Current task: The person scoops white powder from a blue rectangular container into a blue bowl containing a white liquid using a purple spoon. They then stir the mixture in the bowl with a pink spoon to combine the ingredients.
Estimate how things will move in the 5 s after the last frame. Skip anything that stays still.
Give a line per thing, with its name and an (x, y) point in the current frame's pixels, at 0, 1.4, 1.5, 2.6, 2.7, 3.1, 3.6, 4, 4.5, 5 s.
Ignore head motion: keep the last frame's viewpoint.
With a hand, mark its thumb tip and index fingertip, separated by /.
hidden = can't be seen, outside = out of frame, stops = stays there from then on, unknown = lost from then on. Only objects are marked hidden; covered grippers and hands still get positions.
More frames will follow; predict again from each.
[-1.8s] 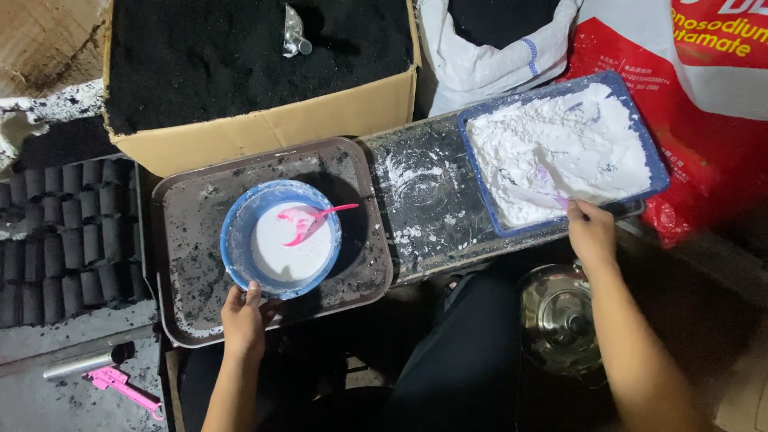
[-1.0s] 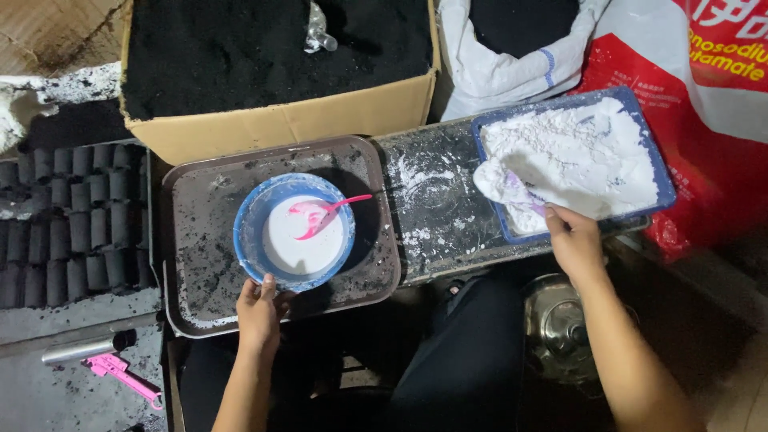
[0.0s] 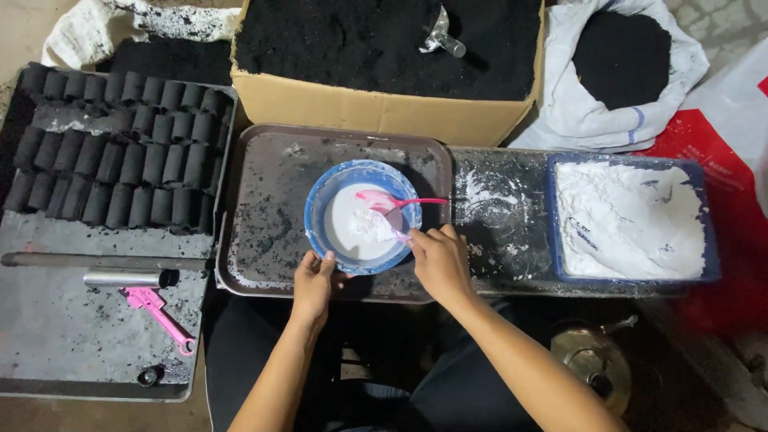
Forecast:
purple spoon: (388, 229) (388, 229) (387, 225) (393, 235) (392, 230) (433, 214) (623, 250) (609, 260) stops
left hand: (331, 251)/(335, 256) (328, 251)/(334, 258) (328, 251)/(334, 258) (330, 249)/(336, 253) (330, 250)/(336, 254) (331, 250)/(335, 255) (334, 251)/(338, 258) (333, 250)/(333, 253) (324, 254)/(319, 250) (321, 255)/(323, 254)
right hand: (411, 244)/(409, 236) (414, 250)/(410, 245) (414, 249)/(412, 244) (412, 253)/(411, 267) (414, 253)/(410, 266) (460, 249)/(449, 250) (620, 269)/(625, 268) (555, 250)/(567, 245) (394, 209)/(404, 182) (404, 210)/(414, 214)

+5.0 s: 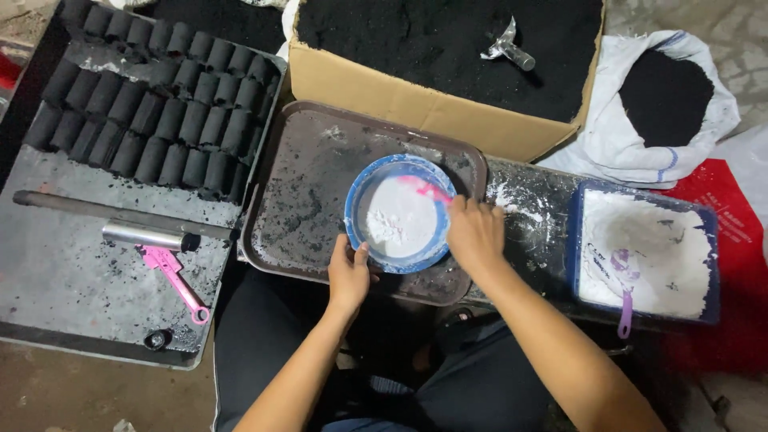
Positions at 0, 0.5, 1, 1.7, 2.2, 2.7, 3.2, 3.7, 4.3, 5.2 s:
pink spoon: (432, 192) (440, 213) (416, 215) (432, 234) (415, 219) (419, 211) (425, 246) (390, 220) (416, 241) (401, 233)
right hand: (449, 212)/(456, 217) (465, 233)/(468, 239) (444, 237)/(450, 250) (448, 244)/(452, 261) (439, 238)/(441, 248) (435, 233)/(441, 233) (461, 260)/(456, 257) (418, 239)/(411, 231) (449, 250)/(441, 242) (428, 250)/(432, 250)

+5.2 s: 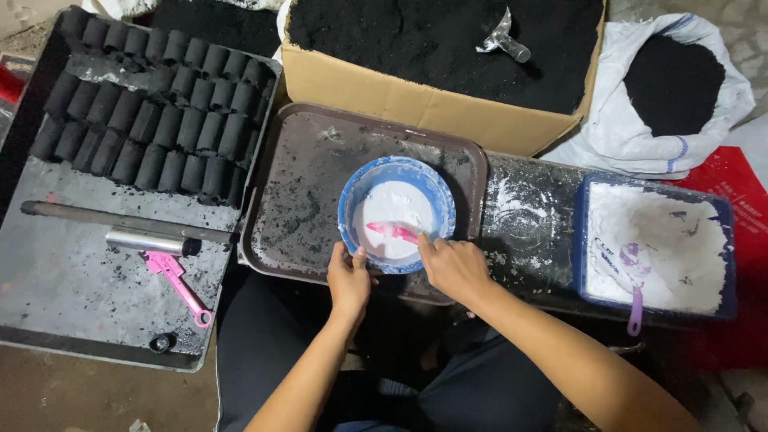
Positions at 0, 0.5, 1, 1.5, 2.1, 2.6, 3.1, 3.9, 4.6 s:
pink spoon: (397, 232) (427, 200) (390, 228) (429, 197) (423, 235) (419, 227) (415, 246) (427, 209) (425, 216)
left hand: (359, 249)/(359, 248) (359, 251)/(359, 249) (359, 251)/(360, 252) (362, 251)/(365, 252) stops
right hand: (425, 248)/(429, 248) (453, 223)/(454, 215) (417, 250)/(417, 246) (461, 216)/(460, 213) (444, 256)/(445, 262) (446, 245)/(445, 249) (449, 255)/(446, 256) (453, 232)/(450, 243) (453, 236)/(451, 252)

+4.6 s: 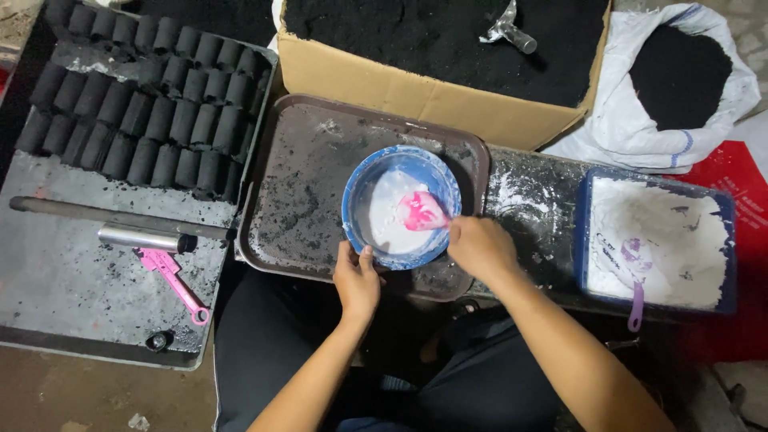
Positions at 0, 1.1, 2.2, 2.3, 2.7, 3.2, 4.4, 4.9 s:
pink spoon: (425, 214) (407, 223) (401, 178) (384, 189) (397, 238) (421, 235) (391, 217) (380, 202)
right hand: (453, 234)/(451, 250) (437, 238)/(438, 235) (428, 197)/(428, 192) (412, 213)/(405, 193) (433, 250)/(419, 238) (451, 236)/(440, 232) (421, 211)/(410, 206) (406, 195)/(404, 193)

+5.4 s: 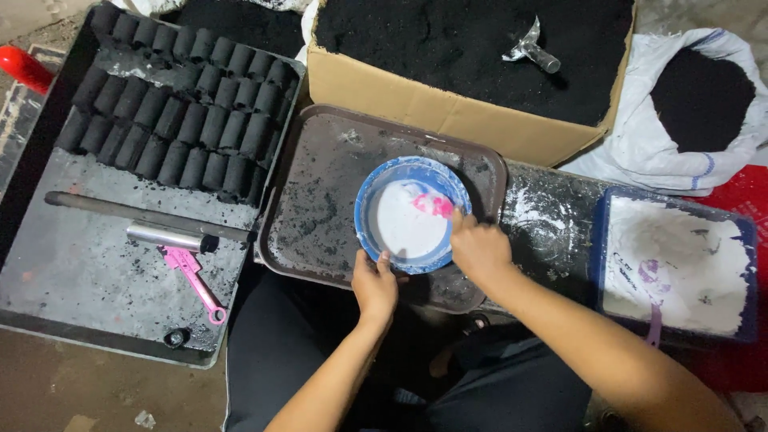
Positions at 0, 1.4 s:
pink spoon: (436, 206) (405, 235)
right hand: (461, 229)/(459, 215) (422, 259)/(425, 269)

